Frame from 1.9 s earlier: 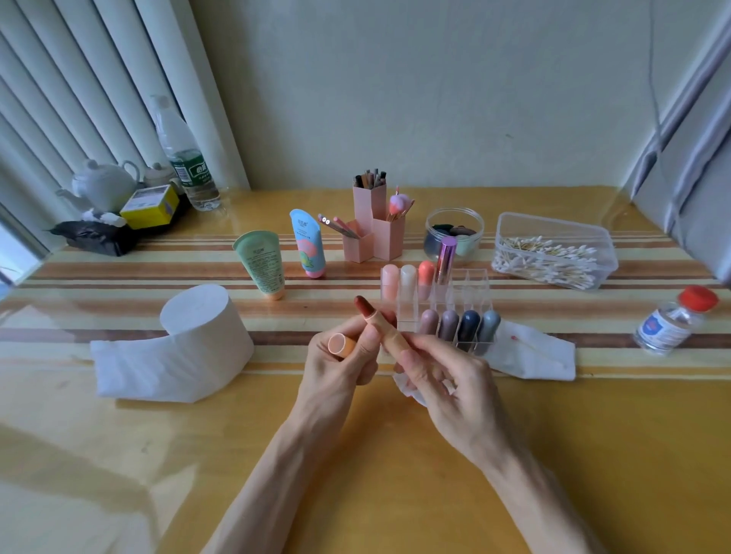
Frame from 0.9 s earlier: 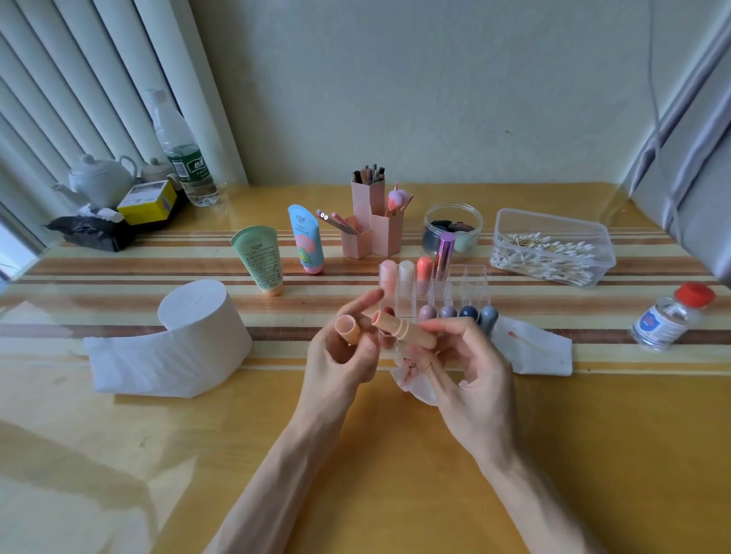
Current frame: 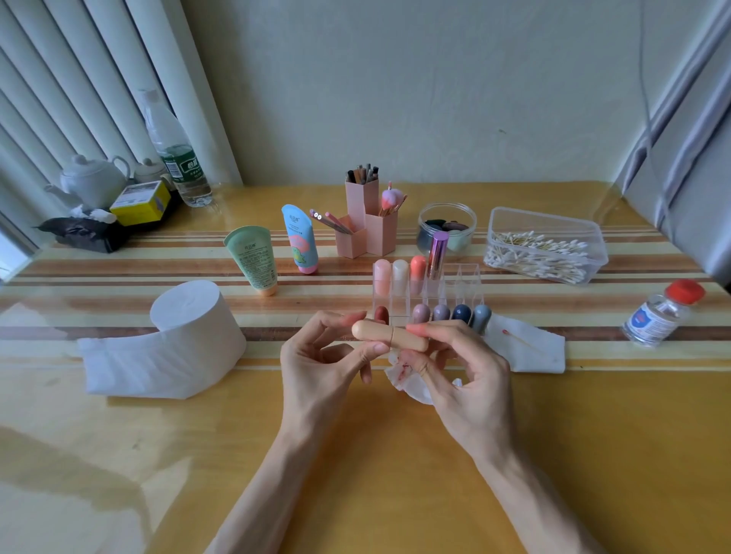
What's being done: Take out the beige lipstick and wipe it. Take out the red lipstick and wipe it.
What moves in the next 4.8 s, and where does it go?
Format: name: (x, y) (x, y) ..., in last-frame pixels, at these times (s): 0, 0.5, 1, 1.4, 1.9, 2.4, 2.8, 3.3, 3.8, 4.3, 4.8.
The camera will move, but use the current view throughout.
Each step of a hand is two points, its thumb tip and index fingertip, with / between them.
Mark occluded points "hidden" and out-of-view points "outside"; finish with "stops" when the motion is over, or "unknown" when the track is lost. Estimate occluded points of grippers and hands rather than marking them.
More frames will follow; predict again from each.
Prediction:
beige lipstick body: (409, 339) (401, 326) stops
beige lipstick cap: (371, 331) (389, 308) (401, 313) stops
red lipstick body: hidden hidden (385, 328) (383, 328) (401, 346) (407, 340) (395, 346) (382, 348) (381, 351) (380, 352) (342, 328)
red lipstick cap: (382, 314) (382, 314) (382, 314) (376, 309) (353, 318) (335, 336) stops
left hand: (385, 347)/(362, 330) (399, 326)/(389, 286) (408, 332)/(407, 302) (381, 321)/(380, 290) (372, 322)/(358, 317) (352, 342)/(339, 306) (390, 348)/(387, 333) (375, 348)/(376, 341) (374, 354)/(379, 345) (383, 350)/(384, 336) (358, 337)/(367, 336)
right hand: (407, 354)/(412, 334) (436, 335)/(428, 328) (438, 336)/(433, 330) (427, 343)/(425, 336) (401, 362)/(410, 343) (405, 357)/(414, 340) (395, 367)/(403, 346) (394, 359)/(390, 338) (390, 367)/(393, 352) (408, 345)/(404, 386) (400, 391)/(412, 383)

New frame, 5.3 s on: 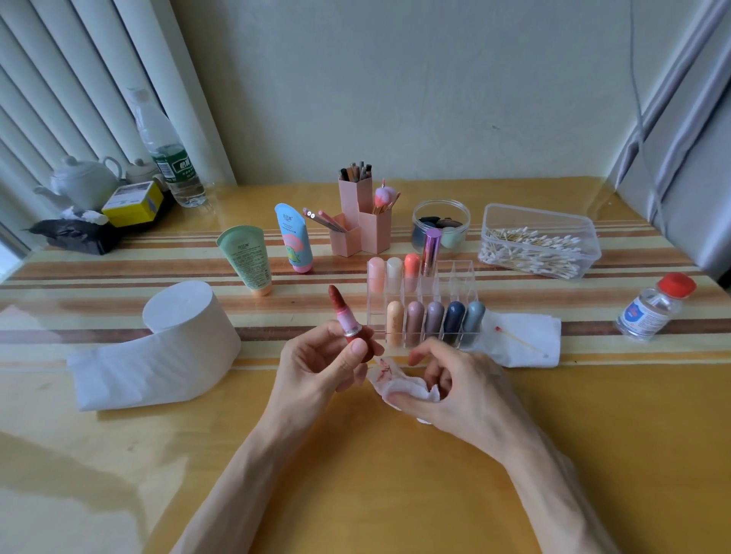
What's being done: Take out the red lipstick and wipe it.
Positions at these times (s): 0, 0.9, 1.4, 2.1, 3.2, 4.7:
red lipstick body: (351, 327) (387, 336) (389, 341) (414, 340) (415, 334) (410, 331)
crumpled stained white tissue: (402, 386) (399, 336) (389, 338) (393, 340) (392, 332) (390, 321)
left hand: (363, 339)/(370, 345) (381, 347)/(390, 359) (385, 348)/(396, 374) (389, 354)/(406, 378) (390, 349)/(403, 366) (392, 358)/(391, 351)
right hand: (389, 401)/(410, 366) (411, 364)/(399, 327) (408, 353)/(390, 350) (403, 352)/(397, 360) (413, 340)/(396, 354) (415, 332)/(400, 343)

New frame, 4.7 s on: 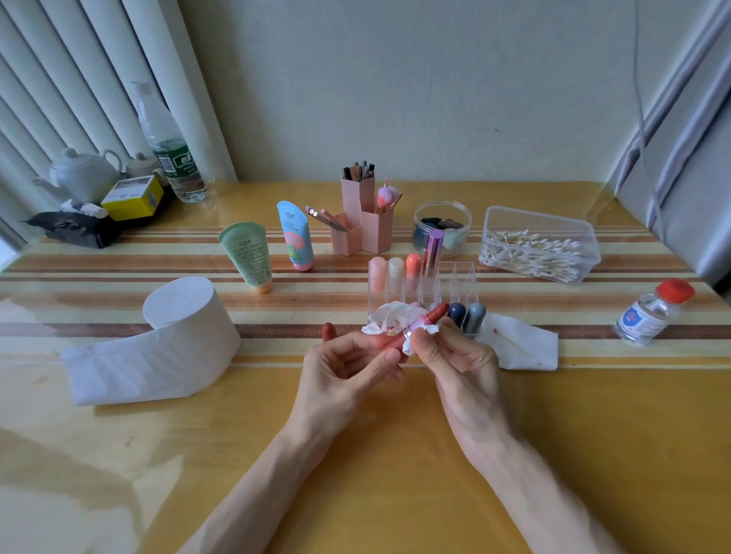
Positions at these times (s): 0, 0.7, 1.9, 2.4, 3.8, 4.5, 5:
red lipstick body: (411, 331) (411, 334) (411, 332) (413, 330) (406, 338) (330, 301) (348, 307)
crumpled stained white tissue: (397, 320) (399, 319) (396, 322) (397, 321) (397, 322) (424, 314) (426, 313)
left hand: (392, 357)/(391, 351) (386, 346)/(403, 349) (398, 363)/(390, 360) (396, 358)/(395, 355) (396, 363)/(382, 350) (340, 319)/(336, 314) (352, 322)/(348, 315)
right hand: (417, 332)/(402, 343) (421, 332)/(404, 340) (415, 330)/(404, 340) (417, 329)/(404, 344) (414, 339)/(399, 329) (437, 328)/(431, 317) (443, 323)/(432, 316)

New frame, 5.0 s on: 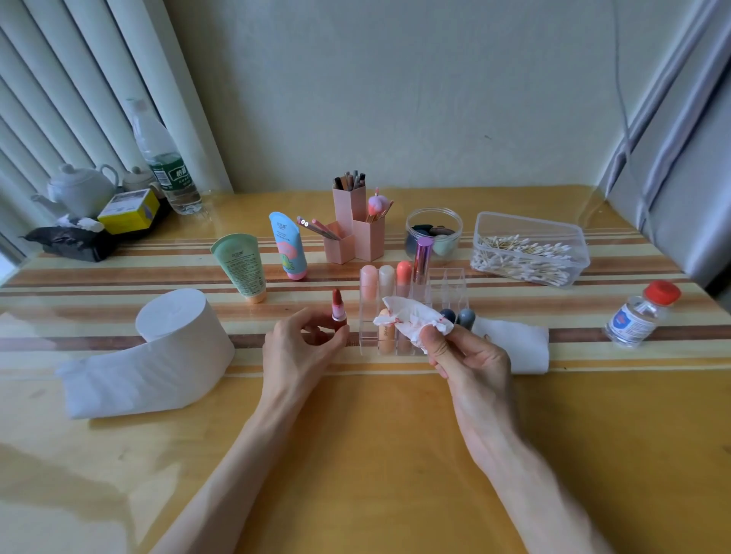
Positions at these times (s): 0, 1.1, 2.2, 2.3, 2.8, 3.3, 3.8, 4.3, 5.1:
red lipstick cap: hidden (304, 334) (354, 361) (360, 363) (344, 362) (355, 373) (356, 370) (358, 360) (359, 365)
crumpled stained white tissue: (415, 320) (396, 356) (396, 369) (402, 364) (377, 381) (386, 388) (380, 385) (394, 371) (388, 380)
left hand: (344, 330)/(340, 323) (307, 335)/(303, 329) (356, 367)/(355, 367) (358, 367)/(359, 369) (350, 362)/(349, 369) (353, 371)/(360, 385) (356, 372)/(360, 372) (356, 358)/(364, 368) (356, 366)/(360, 367)
right hand: (431, 330)/(421, 323) (404, 352)/(400, 363) (385, 367)/(387, 360) (390, 362)/(396, 356) (368, 388)/(363, 354) (369, 386)/(370, 367) (387, 375)/(370, 365) (373, 380)/(383, 358) (388, 375)/(372, 364)

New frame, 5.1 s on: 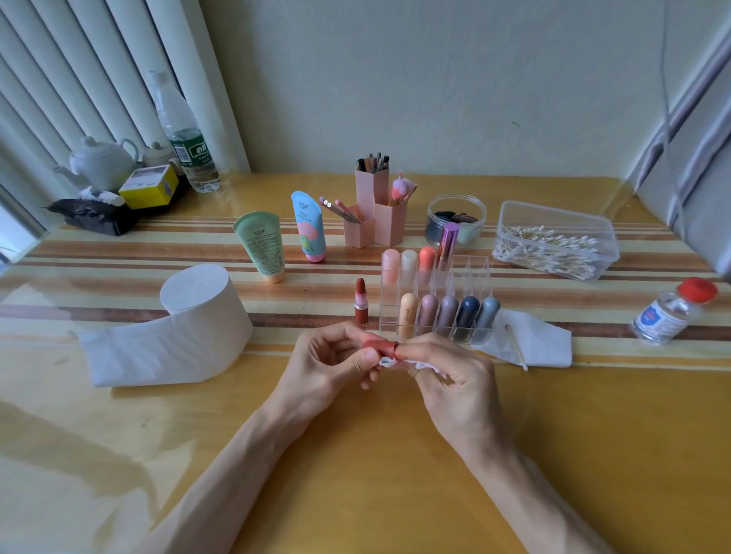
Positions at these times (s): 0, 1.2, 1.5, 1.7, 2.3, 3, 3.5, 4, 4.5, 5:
crumpled stained white tissue: (409, 364) (416, 359) (419, 358) (420, 356) (421, 360) (422, 358) (422, 360) (420, 362) (424, 359) (425, 356)
left hand: (379, 349)/(381, 351) (379, 348)/(387, 334) (380, 341)/(389, 344) (379, 342)/(389, 338) (379, 345)/(381, 347) (378, 340)/(386, 338) (375, 337)/(388, 348) (379, 346)/(391, 347) (379, 350)/(388, 340) (384, 343)/(390, 331)

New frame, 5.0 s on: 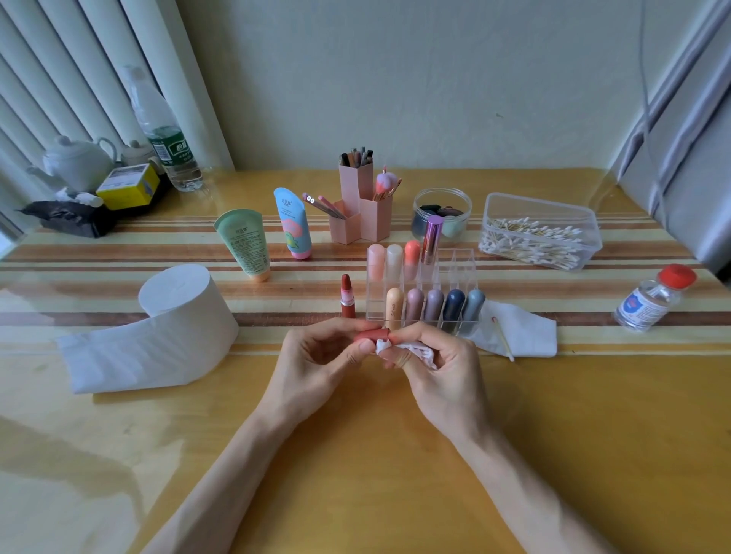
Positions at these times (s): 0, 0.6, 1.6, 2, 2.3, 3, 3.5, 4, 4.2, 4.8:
red lipstick cap: (373, 335) (372, 339) (373, 359) (375, 363) (375, 359) (340, 329) (325, 327) (325, 326) (319, 321) (315, 324)
crumpled stained white tissue: (411, 351) (408, 359) (413, 378) (411, 376) (408, 370) (407, 367) (399, 385) stops
left hand: (369, 339)/(376, 327) (371, 348)/(372, 327) (370, 362)/(376, 346) (373, 361)/(378, 355) (368, 347)/(380, 360) (342, 336)/(339, 318) (328, 336)/(333, 318) (331, 335)/(330, 305) (326, 328)/(317, 316) (335, 331)/(317, 302)
right hand: (383, 348)/(384, 344) (380, 350)/(381, 346) (386, 367)/(382, 367) (386, 371)/(388, 371) (395, 359)/(397, 358) (385, 360)/(389, 347) (392, 361)/(401, 367) (396, 361)/(405, 366) (395, 361)/(405, 364) (461, 341)/(496, 372)

